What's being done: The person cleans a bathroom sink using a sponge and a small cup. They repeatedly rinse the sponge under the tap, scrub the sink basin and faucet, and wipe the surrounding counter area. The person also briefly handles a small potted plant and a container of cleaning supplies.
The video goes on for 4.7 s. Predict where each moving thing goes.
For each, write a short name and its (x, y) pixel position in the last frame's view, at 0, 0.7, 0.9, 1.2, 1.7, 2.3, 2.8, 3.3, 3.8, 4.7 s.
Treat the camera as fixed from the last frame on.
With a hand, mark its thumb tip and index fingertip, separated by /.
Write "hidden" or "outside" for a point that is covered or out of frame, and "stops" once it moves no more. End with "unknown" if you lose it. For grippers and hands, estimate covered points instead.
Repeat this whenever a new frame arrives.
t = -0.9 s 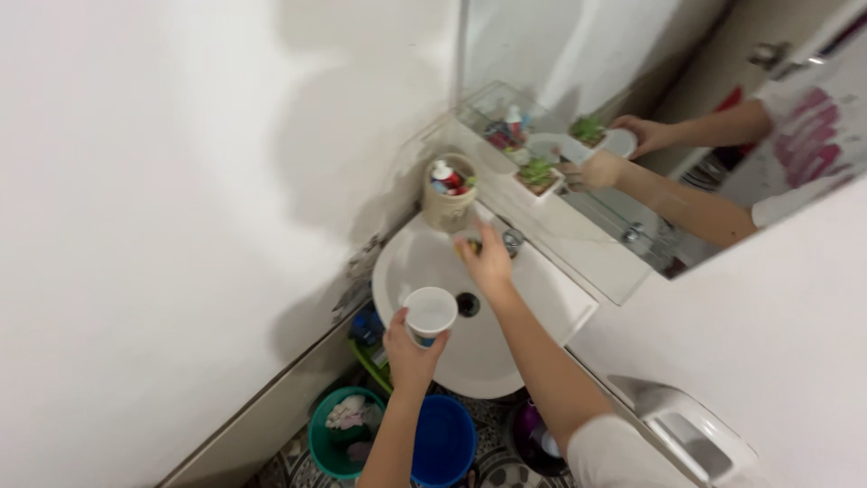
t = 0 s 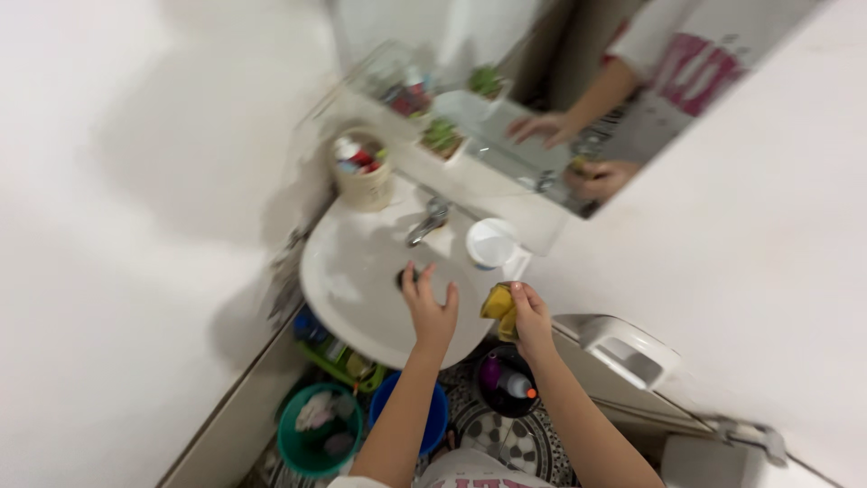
yellow sponge: (500, 309) (413, 317) (419, 316) (423, 322) (420, 322) (444, 349) (664, 422) outside outside outside
red Calla detergent sachet: hidden (334, 331) hidden hidden hidden (355, 392) (632, 449) outside outside outside
left hand: (455, 285)/(429, 263) (334, 353)/(325, 347) (348, 330)/(343, 336) (337, 320)/(340, 332) (344, 334)/(346, 336) (338, 405)/(337, 379) (630, 466)/(613, 418) outside outside outside
right hand: (517, 283)/(500, 285) (425, 288)/(399, 294) (433, 288)/(408, 290) (438, 294)/(416, 291) (435, 291)/(411, 289) (454, 322)/(429, 313) (691, 408)/(651, 389) outside/(809, 478) outside outside

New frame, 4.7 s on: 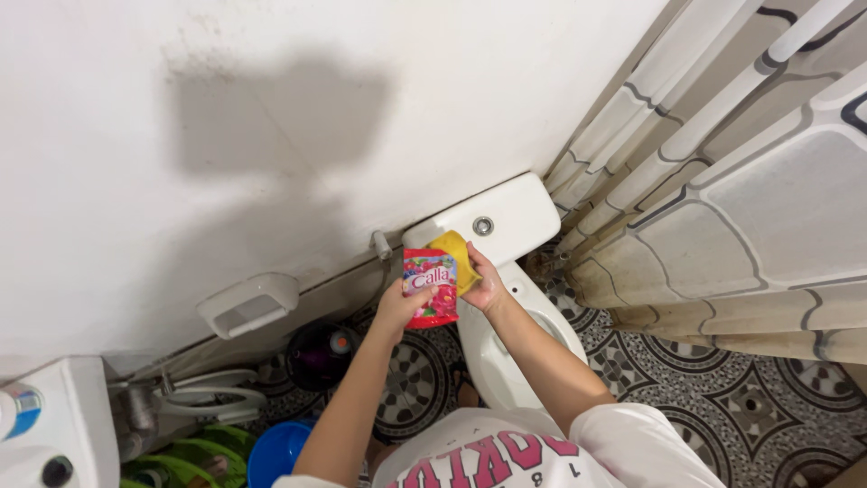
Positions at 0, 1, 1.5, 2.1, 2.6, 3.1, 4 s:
red Calla detergent sachet: (429, 287) (423, 279) (421, 276) (424, 273) (424, 269) (423, 270) (427, 262)
left hand: (433, 286)/(428, 281) (436, 284)/(436, 273) (433, 273)/(434, 270) (437, 267)/(437, 265) (437, 266)/(437, 264) (436, 263)/(438, 265) (441, 257)/(439, 257)
right hand: (469, 241)/(442, 245) (441, 262)/(446, 232) (452, 250)/(443, 243) (456, 245)/(438, 245) (459, 244)/(439, 244) (459, 243)/(440, 243) (462, 238)/(439, 237)

